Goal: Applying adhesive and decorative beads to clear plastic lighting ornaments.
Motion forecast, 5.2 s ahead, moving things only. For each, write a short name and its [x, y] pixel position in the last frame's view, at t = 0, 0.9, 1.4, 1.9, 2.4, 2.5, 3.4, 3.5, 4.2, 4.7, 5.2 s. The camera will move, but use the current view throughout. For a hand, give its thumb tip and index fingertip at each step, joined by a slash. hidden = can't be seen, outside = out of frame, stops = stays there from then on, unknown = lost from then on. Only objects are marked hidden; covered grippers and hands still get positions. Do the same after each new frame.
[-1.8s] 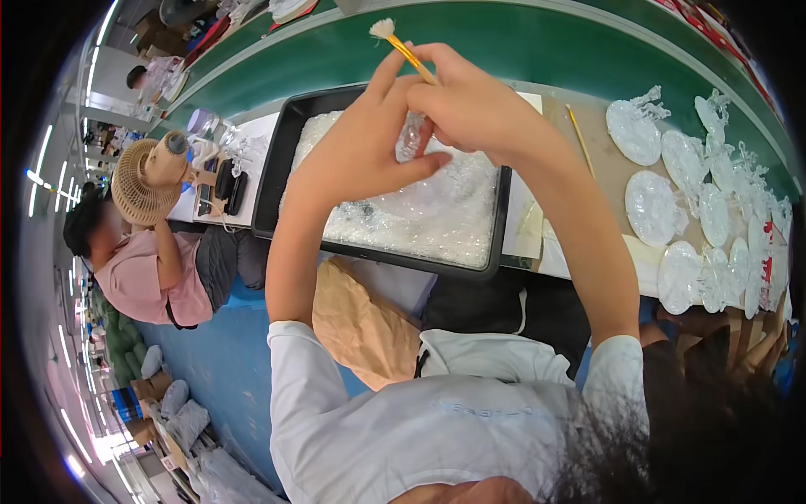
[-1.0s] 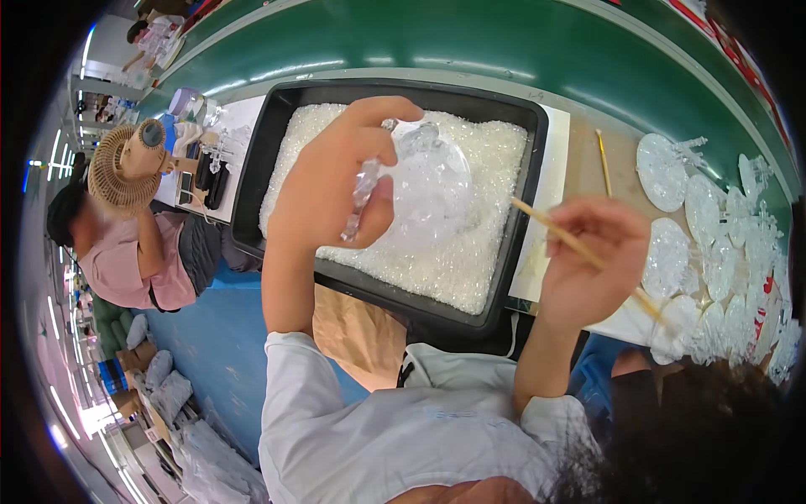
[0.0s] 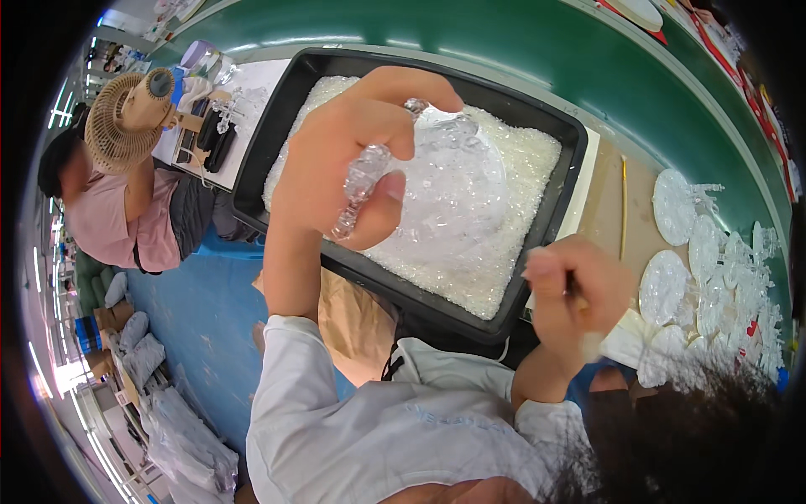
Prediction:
clear plastic ornament with round base: [431, 183] [426, 164] [431, 159] [427, 157] [414, 152] [422, 156] [441, 165] [440, 165] [437, 174] [445, 178] [453, 170]
wooden brush with fluffy white bristles: [582, 315] [524, 324] [528, 308] [556, 264] [595, 222] [616, 240] stops
wooden brush with narrow tip: [623, 208] [623, 208] [623, 208] [623, 208] [623, 208] [623, 208] [583, 302] [582, 298] [500, 275] [501, 286] [491, 283]
left hand: [420, 176]/[408, 146] [398, 157]/[388, 116] [387, 134]/[398, 85] [400, 110]/[398, 55] [391, 104]/[385, 58] [401, 102]/[390, 55] [430, 103]/[406, 60] [427, 104]/[401, 64] [443, 109]/[410, 28] [446, 115]/[412, 45] [434, 111]/[401, 84]
right hand: [528, 256]/[536, 258] [479, 266]/[502, 266] [479, 258]/[505, 252] [514, 247]/[520, 237] [611, 235]/[616, 219] [635, 215]/[642, 207] [593, 309]/[582, 278] [578, 300]/[577, 272] [492, 289]/[511, 274] [498, 287]/[504, 282] [491, 287]/[496, 286]

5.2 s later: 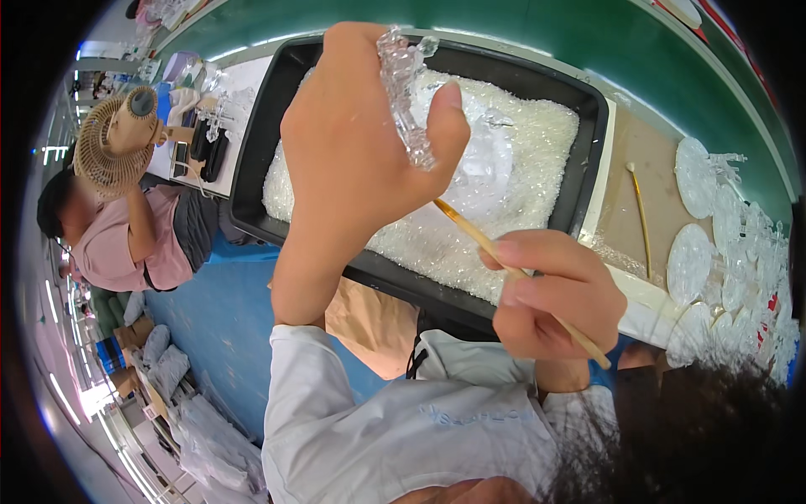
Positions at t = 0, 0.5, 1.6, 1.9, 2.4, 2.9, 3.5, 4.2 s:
clear plastic ornament with round base: [469, 154] [454, 135] [456, 129] [453, 128] [452, 128] [458, 153] [481, 174] [473, 196]
wooden brush with narrow tip: [519, 277] [528, 281] [531, 289] [548, 300] [557, 298] [558, 301] [535, 303] [541, 292]
left hand: [439, 88]/[396, 60] [433, 90]/[384, 45] [426, 101]/[367, 64] [420, 99]/[364, 67] [412, 101]/[360, 68] [443, 160]/[368, 107] [472, 208]/[413, 181] [457, 232]/[419, 195]
right hand: [520, 284]/[527, 285] [526, 283]/[539, 282] [503, 287]/[540, 287] [528, 311]/[557, 318] [533, 301]/[561, 301] [540, 315]/[574, 317] [491, 315]/[532, 308] [515, 290]/[544, 284]

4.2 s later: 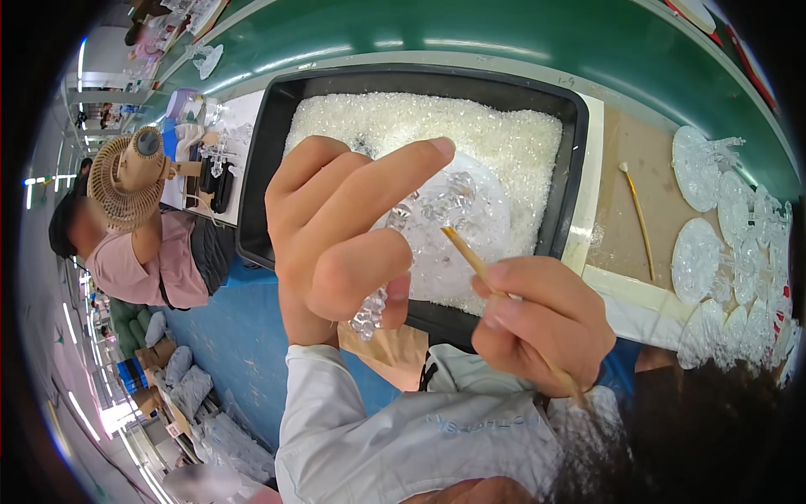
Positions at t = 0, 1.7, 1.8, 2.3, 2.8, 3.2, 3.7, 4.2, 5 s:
clear plastic ornament with round base: [435, 227] [443, 225] [442, 225] [435, 227] [435, 224] [431, 226] [436, 224] [438, 232] [429, 249]
wooden brush with narrow tip: [514, 312] [519, 307] [526, 322] [529, 326] [540, 327] [550, 327] [559, 316] [549, 310] [568, 306]
left hand: [428, 260]/[375, 234] [434, 239]/[379, 224] [432, 236]/[386, 221] [431, 247]/[383, 228] [426, 242]/[372, 223] [409, 290]/[358, 218] [384, 326]/[339, 219] [387, 302]/[328, 240] [354, 312]/[322, 271]
right hand: [490, 311]/[513, 305] [492, 293]/[513, 295] [507, 317]/[529, 324] [511, 324]/[529, 325] [515, 339]/[544, 330] [515, 353]/[549, 336] [529, 335]/[560, 324] [524, 349]/[561, 332] [566, 349]/[588, 326]

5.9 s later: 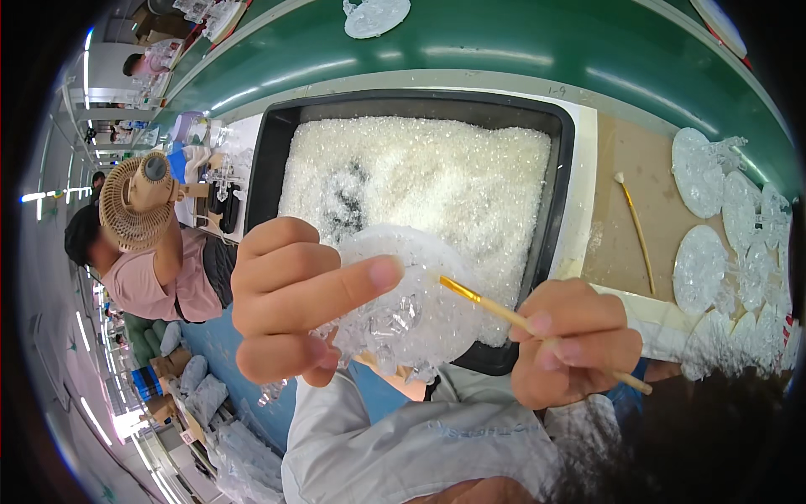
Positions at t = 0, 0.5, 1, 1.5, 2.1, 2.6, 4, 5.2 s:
clear plastic ornament with round base: [403, 305] [405, 300] [399, 308] [390, 297] [390, 295] [393, 288] [409, 290] [411, 291]
wooden brush with narrow tip: [542, 331] [541, 331] [543, 327] [524, 357] [533, 366] [561, 336] [541, 313] [541, 332]
left hand: [324, 379]/[312, 329] [381, 343]/[323, 347] [376, 366]/[341, 321] [361, 333]/[325, 286] [356, 357]/[322, 288] [369, 327]/[344, 265] [333, 334]/[341, 329] [347, 348]/[347, 342]
right hand: [531, 361]/[561, 348] [529, 370]/[555, 349] [543, 354]/[572, 348] [501, 395]/[544, 373] [514, 404]/[555, 380] [572, 358]/[611, 355] [501, 317]/[535, 309] [506, 337]/[537, 333]

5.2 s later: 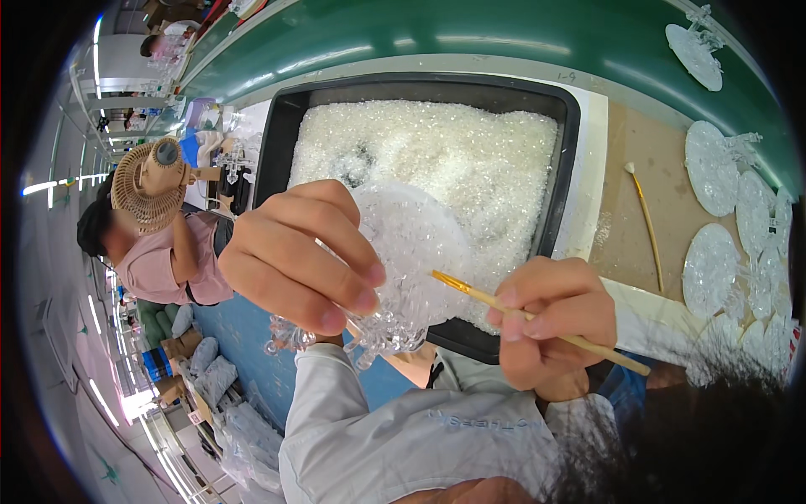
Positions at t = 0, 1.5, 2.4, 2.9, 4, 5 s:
clear plastic ornament with round base: [401, 271] [401, 277] [376, 186] [347, 180] [726, 64] [726, 64]
wooden brush with narrow tip: [536, 321] [527, 290] [453, 330] [494, 342] hidden hidden
left hand: [335, 326]/[333, 320] [343, 343]/[353, 347] [337, 148]/[311, 117] [340, 132]/[325, 109] [420, 122]/[415, 117] [406, 245]/[413, 195]
right hand: [500, 324]/[531, 321] [491, 300]/[515, 297] [451, 320]/[450, 329] [496, 336]/[501, 342] unknown

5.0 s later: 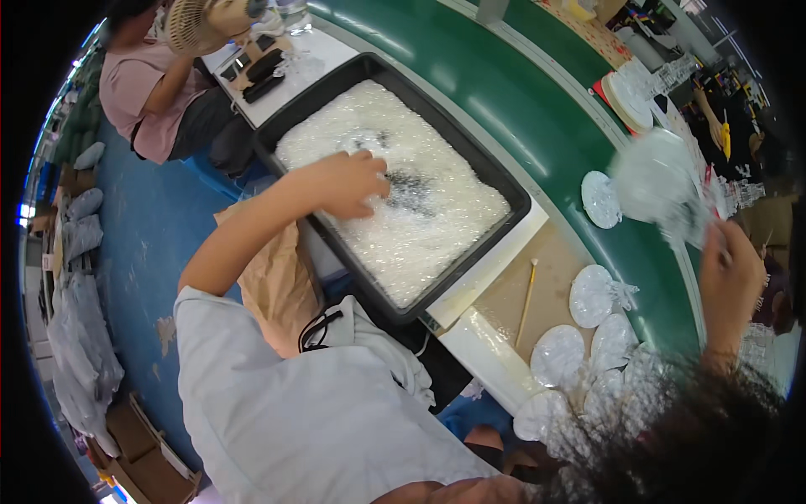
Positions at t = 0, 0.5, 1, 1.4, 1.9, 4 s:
wooden brush with narrow tip: hidden [447, 164] [483, 207] hidden hidden [424, 243]
clear plastic ornament with round base: [661, 183] [443, 214] [434, 203] [420, 197] [425, 185] [365, 163]
left hand: [361, 217]/[390, 189] [368, 207]/[399, 165] [374, 228]/[394, 179] [378, 233]/[382, 195] [373, 166]/[375, 147] [286, 117]/[356, 96]
right hand: [711, 227]/[714, 224] [452, 178]/[460, 181] [461, 233]/[468, 207] [426, 223]/[445, 205] [441, 179]/[447, 162] [404, 205]/[391, 203]

